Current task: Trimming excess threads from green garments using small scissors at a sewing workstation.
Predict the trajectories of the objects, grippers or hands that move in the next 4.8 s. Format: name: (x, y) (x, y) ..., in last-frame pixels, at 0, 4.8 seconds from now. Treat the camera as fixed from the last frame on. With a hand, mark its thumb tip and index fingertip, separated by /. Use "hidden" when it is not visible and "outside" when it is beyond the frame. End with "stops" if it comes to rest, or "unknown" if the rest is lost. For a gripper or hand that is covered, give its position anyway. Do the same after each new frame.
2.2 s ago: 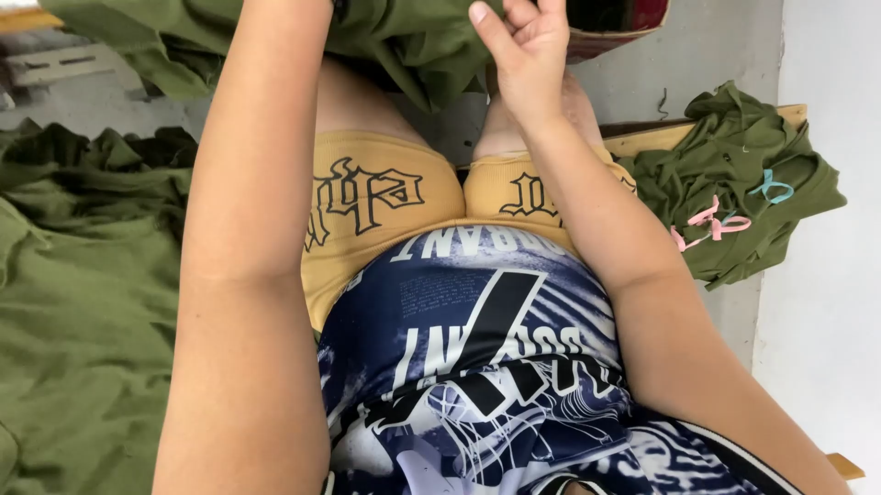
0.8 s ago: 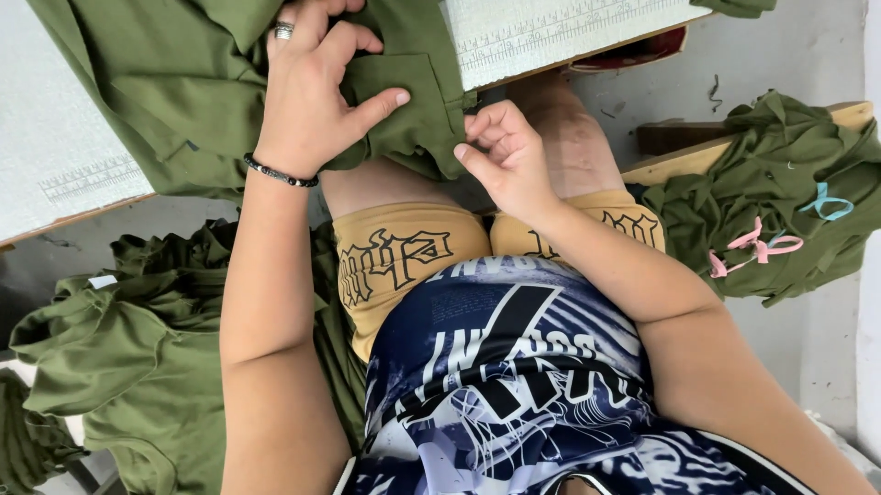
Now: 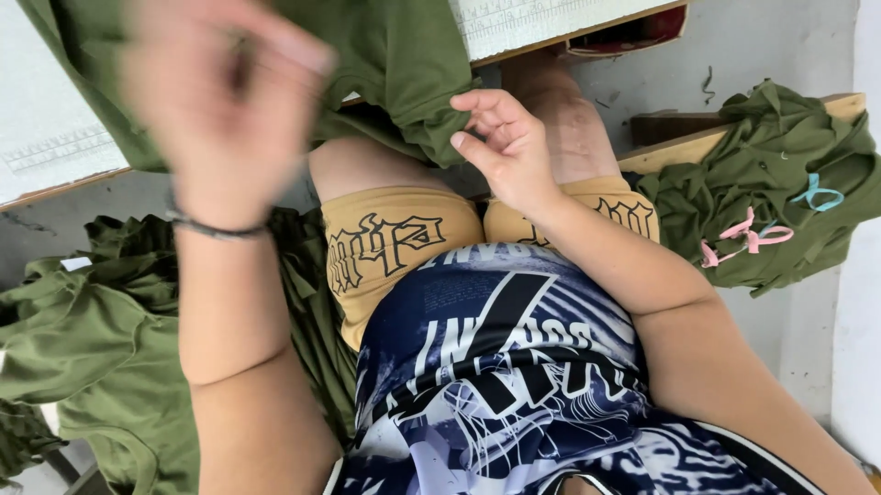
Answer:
olive green shirt with pocket: (358, 55) outside
left hand: (360, 62)/(369, 85) outside/(159, 4)

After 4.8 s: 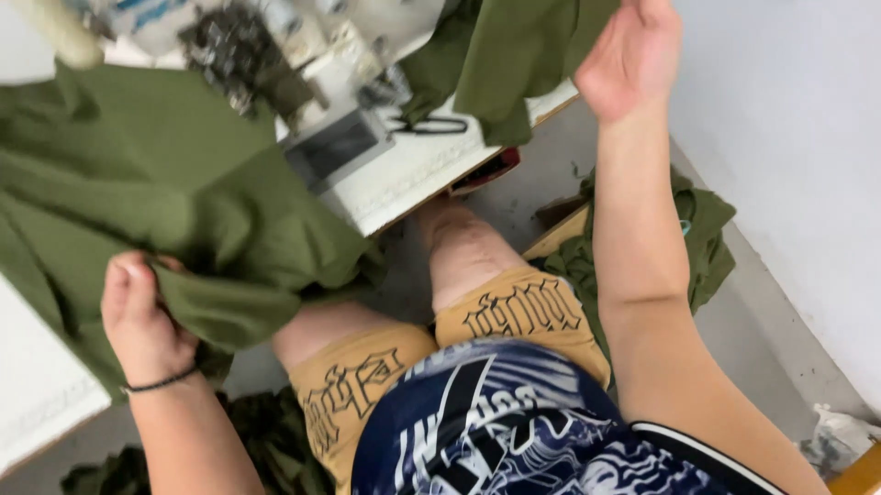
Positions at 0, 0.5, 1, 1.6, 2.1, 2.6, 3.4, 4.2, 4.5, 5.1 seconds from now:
olive green shirt with pocket: (151, 193) (196, 292) (196, 292) (196, 292) (196, 292) (196, 292) (232, 336) (192, 387) (233, 352) (221, 368)
green fabric cuff strip: (227, 302) (151, 334) (55, 374) stops
green fabric cuff strip: hidden (413, 280) (384, 286) (322, 273) (344, 300) (334, 359) (373, 292) (364, 305) (362, 284) (373, 312)
left hand: (132, 267)/(140, 275) (299, 325)/(256, 287) (355, 305)/(343, 286) (307, 308)/(301, 311) (332, 333)/(342, 298) (333, 348)/(314, 334) (373, 277)/(364, 264) (331, 289)/(347, 292) (389, 307)/(383, 314) (353, 297)/(354, 301)

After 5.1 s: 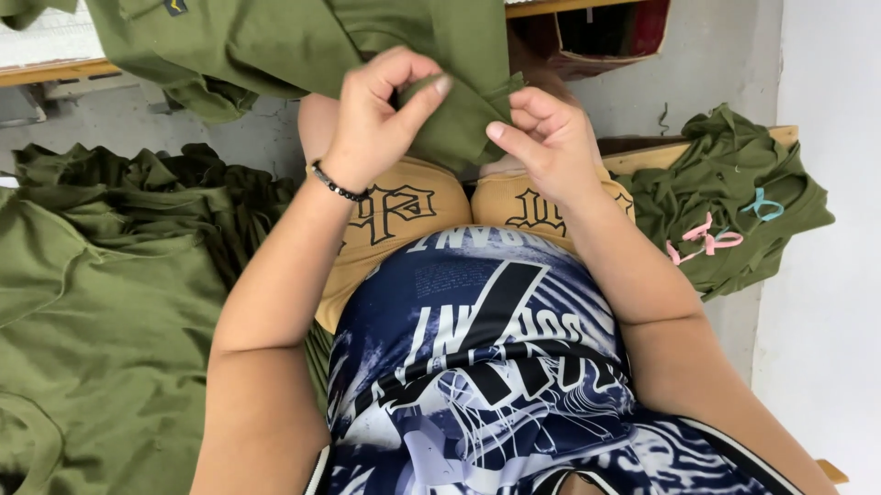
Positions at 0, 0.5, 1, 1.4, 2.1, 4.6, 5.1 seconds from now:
olive green shirt with pocket: (289, 34) (266, 28) outside outside outside (291, 47) (273, 61)
green fabric cuff strip: (452, 117) (463, 84) outside outside hidden hidden hidden
left hand: (443, 81)/(438, 89) (471, 43)/(447, 41) outside outside (173, 15)/(203, 9) unknown
right hand: (490, 127)/(490, 108) (484, 127)/(487, 102) (499, 108)/(500, 81) (488, 99)/(486, 80) (484, 102)/(486, 65) (495, 59)/(516, 28) (498, 58)/(526, 31)

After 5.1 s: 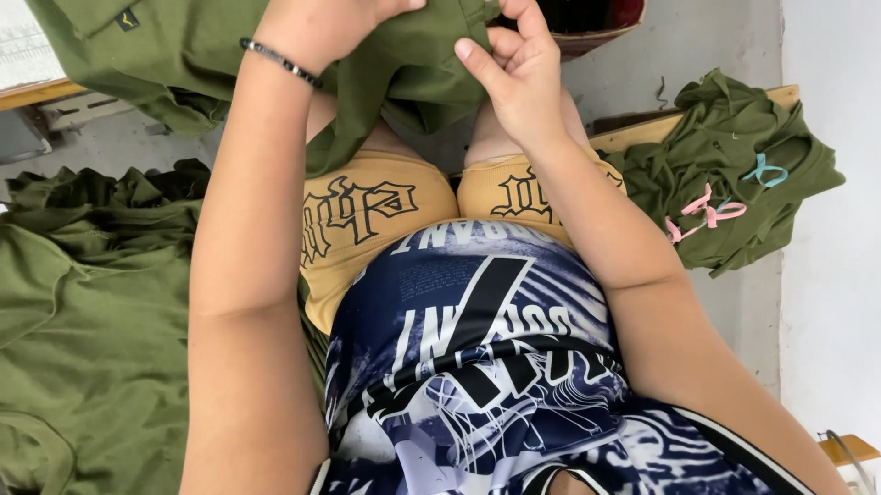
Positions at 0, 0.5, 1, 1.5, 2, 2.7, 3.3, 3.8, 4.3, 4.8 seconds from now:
olive green shirt with pocket: (207, 48) (222, 42) (243, 63) (196, 59) (234, 49) (236, 67) (245, 67) (243, 62) outside outside
green fabric cuff strip: hidden (383, 61) (370, 110) (339, 73) (380, 74) (393, 84) (418, 86) (443, 107) outside outside
right hand: (462, 44)/(486, 14) (463, 59)/(486, 4) (464, 62)/(474, 18) (462, 69)/(469, 24) (459, 83)/(464, 36) (460, 78)/(480, 25) (482, 71)/(482, 44) (488, 68)/(491, 63) outside outside

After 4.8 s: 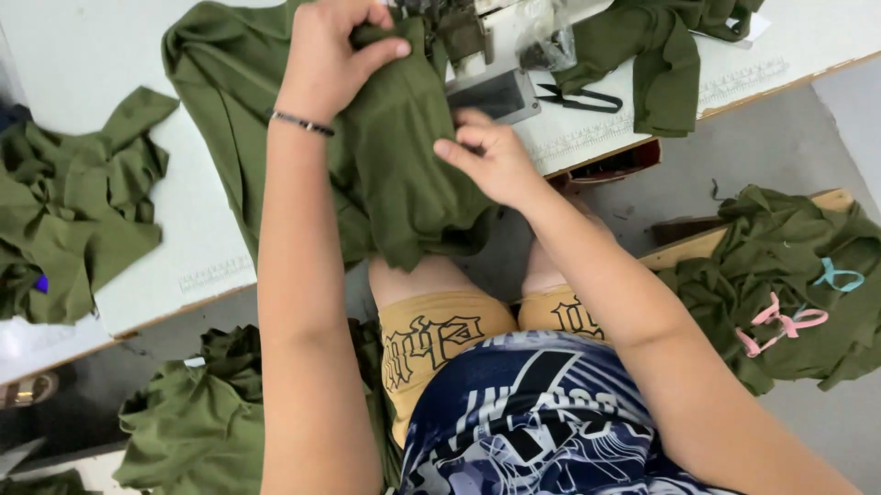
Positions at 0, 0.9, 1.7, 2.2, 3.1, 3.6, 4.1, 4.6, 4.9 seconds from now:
olive green shirt with pocket: (262, 124) (280, 97) (347, 102) (279, 145) (301, 155) (316, 151) (306, 144) (306, 136) (307, 136)
green fabric cuff strip: (406, 131) (423, 152) (412, 115) (403, 126) (410, 158) (404, 151) (407, 118) stops
left hand: (405, 44)/(390, 38) (407, 78)/(402, 81) (335, 95)/(274, 66) (244, 151)/(235, 140) (361, 164)/(343, 158) (401, 227)/(403, 230) (455, 187)/(451, 184) (411, 166)/(405, 137) (437, 190)/(428, 188)
right hand: (440, 145)/(469, 163) (469, 203)/(473, 206) (440, 133)/(438, 143) (452, 228)/(445, 210) (457, 216)/(445, 210) (479, 229)/(468, 207) (458, 160)/(444, 149) (451, 194)/(472, 204) (444, 163)/(461, 168)

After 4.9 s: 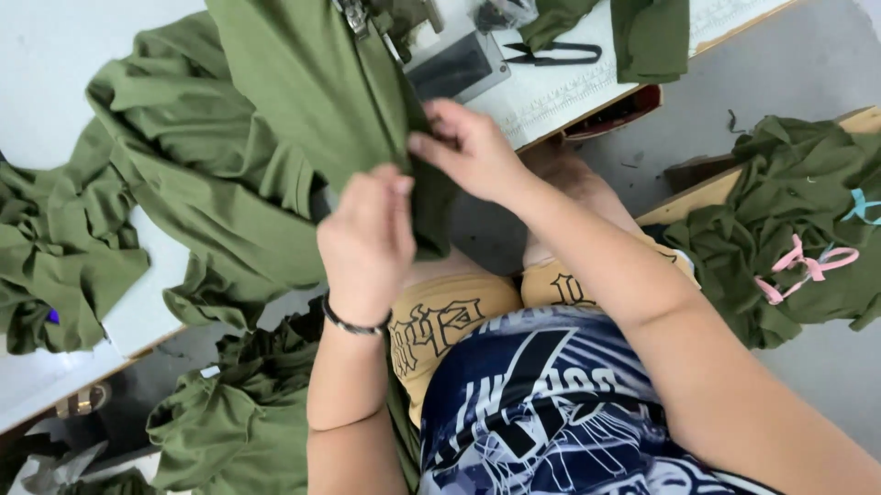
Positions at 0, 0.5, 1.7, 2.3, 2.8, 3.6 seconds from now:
olive green shirt with pocket: (255, 144) (250, 169) (267, 146) (258, 149) (221, 151) (245, 184)
green fabric cuff strip: (365, 110) (367, 135) (378, 101) (374, 85) (352, 38) (422, 22)
left hand: (401, 182)/(392, 180) (416, 242)/(406, 241) (437, 171)/(441, 164) (440, 163)/(431, 138) (329, 48)/(359, 38) (459, 76)/(431, 32)
right hand: (412, 147)/(431, 150) (426, 140)/(426, 140) (454, 171)/(447, 116) (445, 164)/(459, 135) (382, 45)/(414, 24) (519, 92)/(461, 88)

